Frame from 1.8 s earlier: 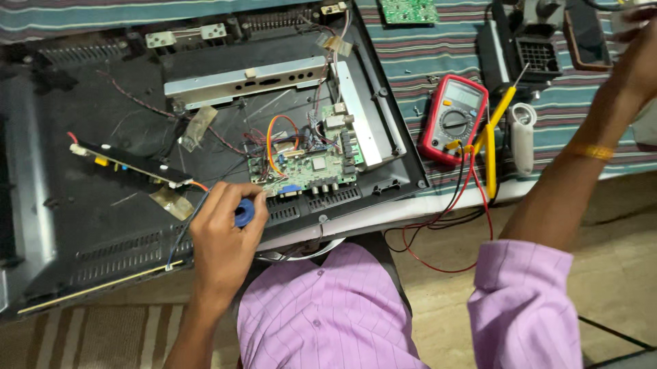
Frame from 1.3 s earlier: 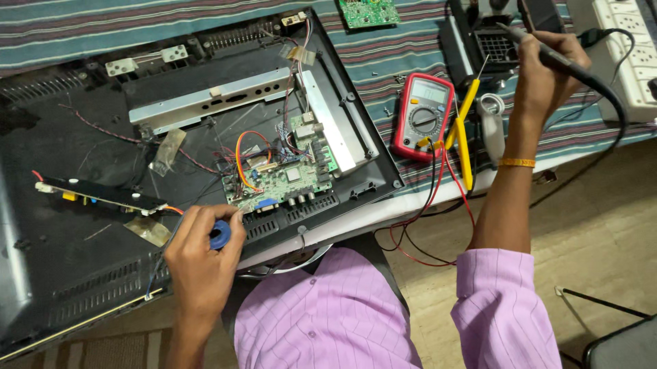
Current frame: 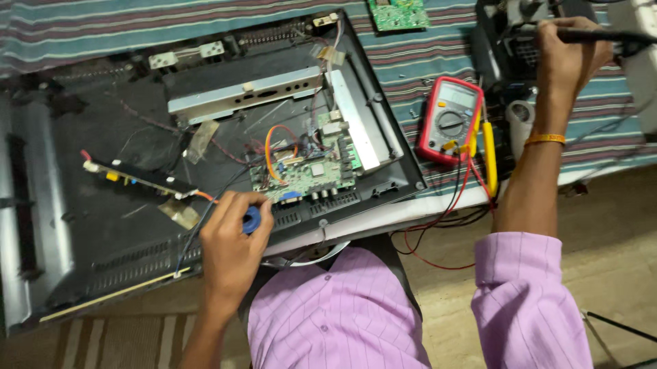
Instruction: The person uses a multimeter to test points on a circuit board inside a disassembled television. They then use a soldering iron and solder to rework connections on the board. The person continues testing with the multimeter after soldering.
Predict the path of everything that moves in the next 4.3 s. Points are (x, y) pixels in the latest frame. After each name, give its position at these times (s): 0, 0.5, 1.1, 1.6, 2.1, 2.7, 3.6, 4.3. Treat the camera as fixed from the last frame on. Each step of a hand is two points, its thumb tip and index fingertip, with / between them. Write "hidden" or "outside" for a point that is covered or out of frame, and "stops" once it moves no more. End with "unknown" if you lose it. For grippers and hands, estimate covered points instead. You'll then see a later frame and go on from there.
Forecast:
gray soldering iron: (575, 35) (489, 127) (377, 181) (374, 177) (365, 182) (357, 190) stops
blue solder wire spool: (250, 218) (242, 218) (279, 202) (282, 197) hidden hidden hidden hidden
left hand: (268, 205)/(262, 202) (256, 205)/(249, 203) (286, 203)/(271, 188) (285, 199)/(275, 183) stops
right hand: (551, 21)/(555, 24) (460, 125)/(463, 119) (343, 181)/(342, 169) (343, 176)/(345, 167) (337, 181)/(339, 172) (327, 186)/(335, 178) stops

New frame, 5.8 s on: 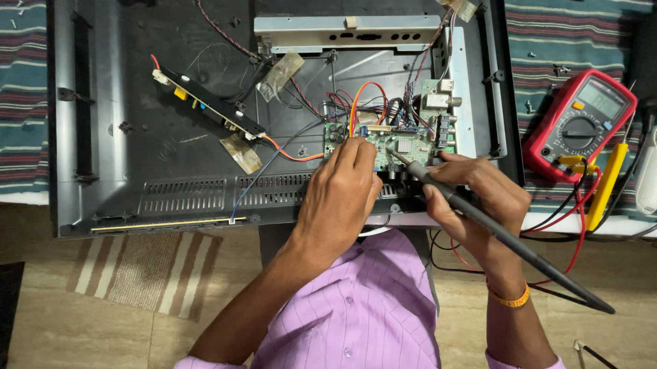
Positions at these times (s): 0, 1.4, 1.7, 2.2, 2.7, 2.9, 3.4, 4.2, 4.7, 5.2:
gray soldering iron: (467, 208) (467, 212) (470, 212) (468, 213) (469, 212) (468, 213) (471, 214) (493, 215) (523, 229) outside
blue solder wire spool: hidden hidden hidden hidden hidden hidden (371, 176) (374, 176) (375, 178) (385, 179)
left hand: (375, 176)/(371, 156) (376, 176)/(373, 155) (376, 176)/(373, 156) (377, 176)/(373, 158) (376, 177)/(372, 160) (376, 177)/(372, 159) (377, 178)/(370, 158) (383, 177)/(379, 148) (384, 173)/(382, 148) (396, 174)/(392, 159)
right hand: (428, 182)/(439, 176) (429, 179)/(442, 181) (430, 179)/(444, 181) (427, 180)/(443, 182) (430, 179)/(445, 183) (430, 178)/(445, 185) (433, 179)/(447, 184) (459, 183)/(472, 165) (493, 196)/(510, 179) outside

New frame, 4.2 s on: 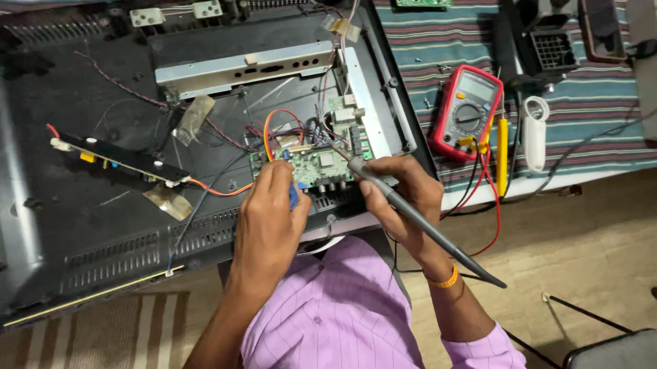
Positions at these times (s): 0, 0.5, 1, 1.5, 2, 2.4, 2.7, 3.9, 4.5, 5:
gray soldering iron: (400, 205) (425, 211) (645, 305) outside (494, 224) (467, 196) (557, 181) (617, 57) outside (606, 151)
blue solder wire spool: (293, 196) (293, 198) (303, 196) (311, 199) (296, 205) (290, 209) (295, 203) (308, 201) (303, 202) (297, 205)
black soldering iron stand: (536, 41) (536, 41) (536, 41) (536, 41) (536, 41) (536, 41) (536, 41) (536, 41) (545, 33) (511, 39)
left hand: (302, 194)/(290, 169) (301, 191)/(292, 169) (313, 189)/(305, 176) (323, 192)/(316, 183) (308, 202)/(300, 183) (300, 205)/(290, 188) (306, 197)/(297, 179) (320, 194)/(311, 178) (315, 196)/(305, 179) (309, 197)/(300, 178)
right hand: (367, 184)/(373, 166) (395, 189)/(404, 171) (636, 277)/(637, 279) (654, 249)/outside (460, 203)/(473, 188) (442, 176)/(433, 173) (537, 154)/(534, 147) (593, 25)/(597, 27) (648, 53)/(643, 61) (599, 129)/(583, 140)

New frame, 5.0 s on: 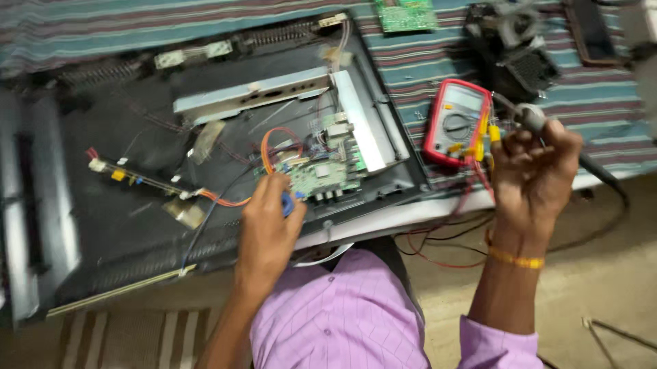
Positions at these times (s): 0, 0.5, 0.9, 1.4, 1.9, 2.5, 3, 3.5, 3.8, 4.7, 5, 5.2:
gray soldering iron: (565, 147) (402, 181) (386, 170) (380, 179) (373, 182) (370, 187) (367, 191) (361, 196) (360, 198) (351, 207) stops
blue solder wire spool: (286, 205) (278, 205) (282, 197) (282, 194) (282, 193) (282, 193) (281, 193) (280, 193) (280, 194) (281, 192) (279, 194) (277, 196)
left hand: (298, 198)/(288, 181) (286, 203)/(273, 189) (288, 197)/(274, 187) (289, 198)/(276, 182) (289, 197)/(276, 180) (287, 195)/(276, 178) (287, 196)/(276, 177) (287, 196)/(275, 178) (286, 195)/(275, 179) (284, 190)/(276, 177) (285, 193)/(274, 179) (285, 194)/(273, 181)
right hand: (555, 126)/(544, 138) (368, 180)/(372, 168) (346, 167)/(353, 166) (341, 171)/(346, 169) (334, 174)/(341, 169) (328, 177)/(339, 174) (324, 180)/(339, 176) (318, 183)/(338, 179) (320, 186)/(334, 179) (316, 189)/(330, 189) stops

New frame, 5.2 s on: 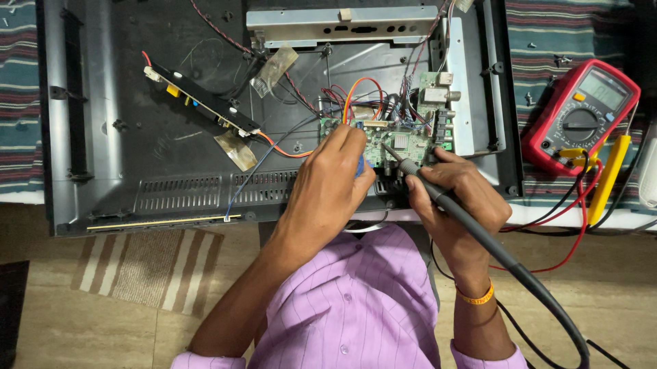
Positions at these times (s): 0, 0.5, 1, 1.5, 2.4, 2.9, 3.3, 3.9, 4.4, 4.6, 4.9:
gray soldering iron: (453, 208) (463, 214) (453, 211) (449, 217) (442, 218) (446, 219) (444, 222) (450, 218) stops

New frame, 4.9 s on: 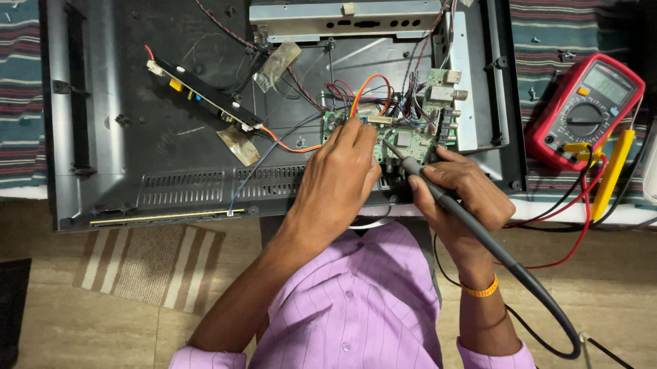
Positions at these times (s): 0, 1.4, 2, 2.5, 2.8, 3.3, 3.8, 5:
gray soldering iron: (456, 209) (458, 215) (454, 212) (460, 218) (466, 217) (468, 215) (457, 210) (453, 207)
right hand: (412, 173)/(433, 175) (412, 178)/(437, 177) (407, 176)/(431, 177) (415, 182)/(439, 177) (427, 176)/(447, 178) (427, 176)/(444, 177) (412, 171)/(429, 174) (408, 171)/(428, 171)

